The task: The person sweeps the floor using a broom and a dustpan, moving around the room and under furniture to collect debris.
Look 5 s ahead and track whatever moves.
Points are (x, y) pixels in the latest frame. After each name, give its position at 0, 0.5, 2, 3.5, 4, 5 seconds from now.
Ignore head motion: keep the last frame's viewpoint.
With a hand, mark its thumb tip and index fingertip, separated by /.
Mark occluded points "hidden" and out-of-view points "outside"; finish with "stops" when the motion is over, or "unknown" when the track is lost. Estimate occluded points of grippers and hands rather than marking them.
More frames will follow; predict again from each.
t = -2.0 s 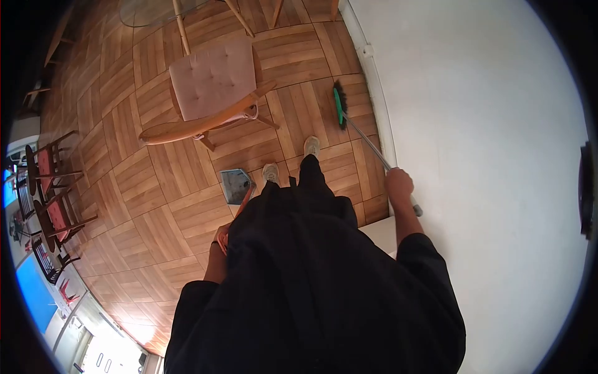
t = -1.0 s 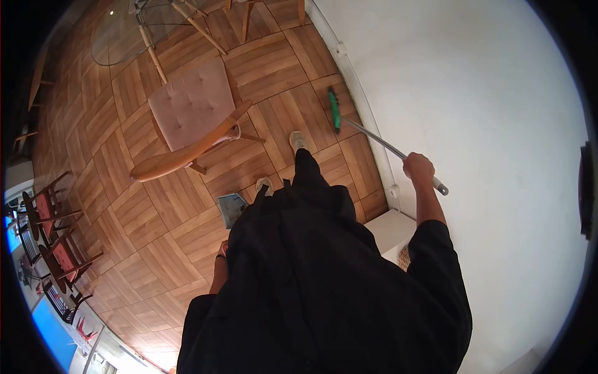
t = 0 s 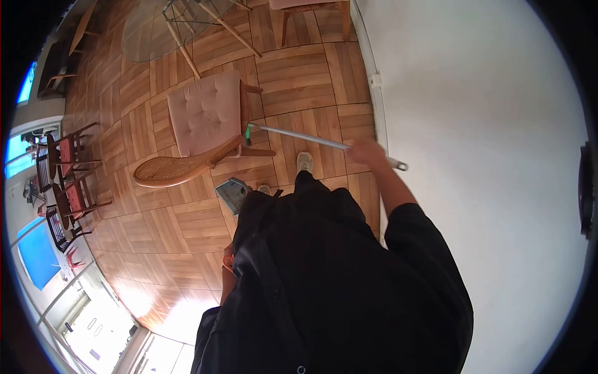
green broom with silver handle: (313, 139) (388, 89) (283, 220) (114, 230) (108, 180) (147, 126)
gray dustpan with orange handle: (233, 195) (233, 211) (210, 276) (80, 201) (77, 158) (110, 81)
left hand: (236, 241)/(241, 240) (241, 250)/(246, 248) (224, 288)/(226, 292) (88, 217)/(88, 219) (72, 179)/(73, 181) (87, 98)/(88, 100)
right hand: (349, 149)/(358, 151) (412, 97)/(412, 97) (296, 224)/(303, 216) (115, 255)/(117, 261) (107, 198)/(105, 201) (142, 128)/(137, 129)

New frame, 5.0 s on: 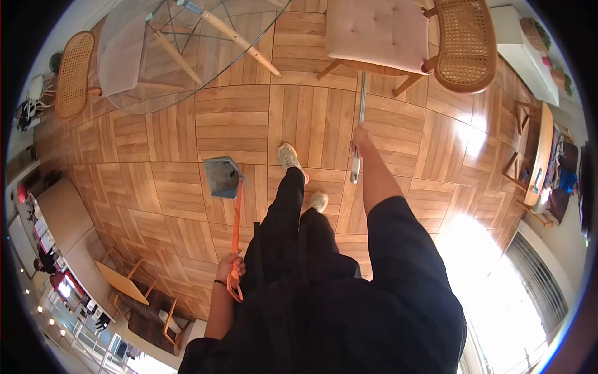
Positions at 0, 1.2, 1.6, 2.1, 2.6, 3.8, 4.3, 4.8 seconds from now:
green broom with silver handle: (362, 108) (363, 189) (360, 254) (414, 254) (275, 286) (409, 291) (307, 288) (349, 297)
gray dustpan with orange handle: (226, 182) (239, 217) (245, 238) (235, 271) (215, 281) (242, 297) (257, 310) (266, 313)
left hand: (235, 252)/(240, 251) (235, 263)/(236, 264) (241, 265)/(240, 269) (231, 295)/(236, 298) (220, 294)/(221, 300) (252, 324)/(255, 325) (260, 327)/(261, 323) (264, 328)/(267, 331)
right hand: (357, 123)/(352, 137) (356, 226)/(350, 242) (360, 296)/(351, 305) (408, 273)/(409, 271) (296, 303)/(299, 299) (413, 304)/(415, 300) (323, 298)/(326, 293) (394, 317)/(402, 314)

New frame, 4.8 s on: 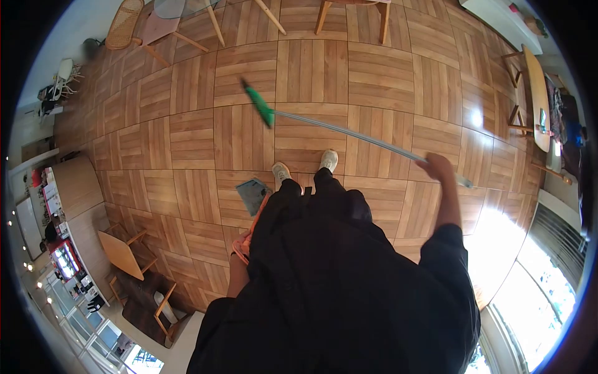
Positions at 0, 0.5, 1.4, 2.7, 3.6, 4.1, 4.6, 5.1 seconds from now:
green broom with silver handle: (350, 133) (434, 172) (210, 158) (390, 230) (168, 214) (292, 278) (392, 273) (312, 264)
gray dustpan with orange handle: (255, 199) (249, 183) (198, 209) (236, 227) (195, 246) (227, 256) (241, 247) (213, 249)
left hand: (250, 227)/(253, 231) (239, 213)/(241, 219) (204, 230)/(211, 231) (226, 252)/(232, 255) (208, 268)/(210, 269) (221, 264)/(224, 267) (225, 268)/(228, 272) (213, 274)/(216, 276)
right hand: (416, 162)/(427, 164) (440, 183)/(441, 185) (231, 171)/(238, 169) (388, 243)/(390, 244) (188, 220)/(199, 218) (314, 296)/(321, 296) (391, 286)/(391, 286) (315, 281)/(318, 281)

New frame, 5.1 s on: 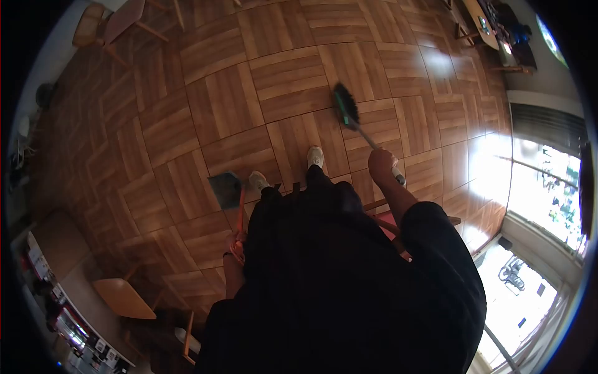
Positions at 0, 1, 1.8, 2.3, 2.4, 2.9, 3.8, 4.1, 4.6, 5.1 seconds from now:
green broom with silver handle: (364, 137) (289, 173) (427, 186) (328, 200) (288, 200) (230, 204) (411, 178) (387, 159) (325, 149) (162, 141)
gray dustpan with orange handle: (229, 193) (223, 230) (258, 201) (212, 206) (202, 208) (186, 213) (300, 58) (336, 44) (350, 56) (332, 62)
left hand: (237, 230)/(242, 231) (235, 250)/(235, 255) (243, 233)/(243, 238) (199, 226)/(198, 229) (193, 227)/(192, 230) (185, 219)/(185, 221) (251, 73)/(249, 80) (291, 29)/(287, 31) (320, 24)/(316, 22) (324, 26)/(321, 23)
right hand: (376, 156)/(380, 157) (343, 176)/(357, 171) (422, 196)/(422, 195) (325, 223)/(331, 223) (294, 228)/(300, 227) (265, 228)/(277, 230) (393, 171)/(389, 170) (367, 154)/(358, 154) (279, 145)/(263, 140) (126, 133)/(118, 130)

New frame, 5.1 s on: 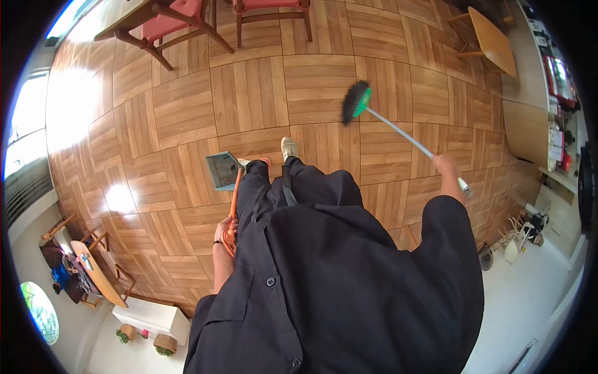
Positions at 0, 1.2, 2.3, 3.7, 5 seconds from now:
green broom with silver handle: (402, 133) (169, 102) (349, 85) (188, 76) (233, 129)
gray dustpan with orange handle: (225, 174) (166, 186) (191, 96) (150, 145) (157, 188)
left hand: (230, 214)/(233, 217) (175, 204)/(177, 201) (198, 137)/(202, 137) (152, 190)/(155, 191) (159, 211)/(165, 213)
right hand: (433, 157)/(439, 164) (204, 99)/(217, 99) (404, 102)/(419, 116) (201, 99)/(201, 113) (274, 170)/(291, 183)

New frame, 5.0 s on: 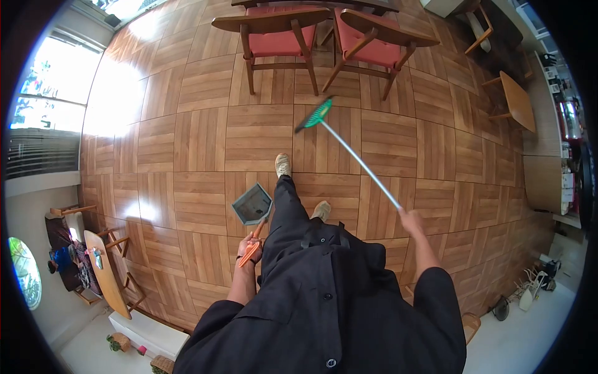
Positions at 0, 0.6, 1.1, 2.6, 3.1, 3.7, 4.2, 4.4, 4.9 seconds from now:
green broom with silver handle: (363, 165) (374, 146) (377, 123) (457, 173) (402, 174) (495, 197) (493, 158) (482, 123) (451, 75)
gray dustpan with orange handle: (253, 207) (230, 148) (268, 94) (320, 160) (326, 204) (381, 169) (414, 143) (413, 134) (407, 96)
left hand: (250, 231)/(256, 235) (227, 173)/(232, 174) (249, 128)/(250, 130) (305, 214)/(313, 218) (315, 223)/(320, 227) (366, 191)/(371, 196) (401, 166)/(405, 170) (404, 152)/(406, 154) (399, 110)/(401, 111)
right hand: (401, 207)/(407, 220) (404, 180)/(411, 193) (389, 165)/(383, 182) (471, 199)/(472, 207) (425, 189)/(428, 192) (507, 215)/(507, 221) (504, 186)/(502, 195) (496, 151)/(493, 162) (466, 100)/(465, 110)

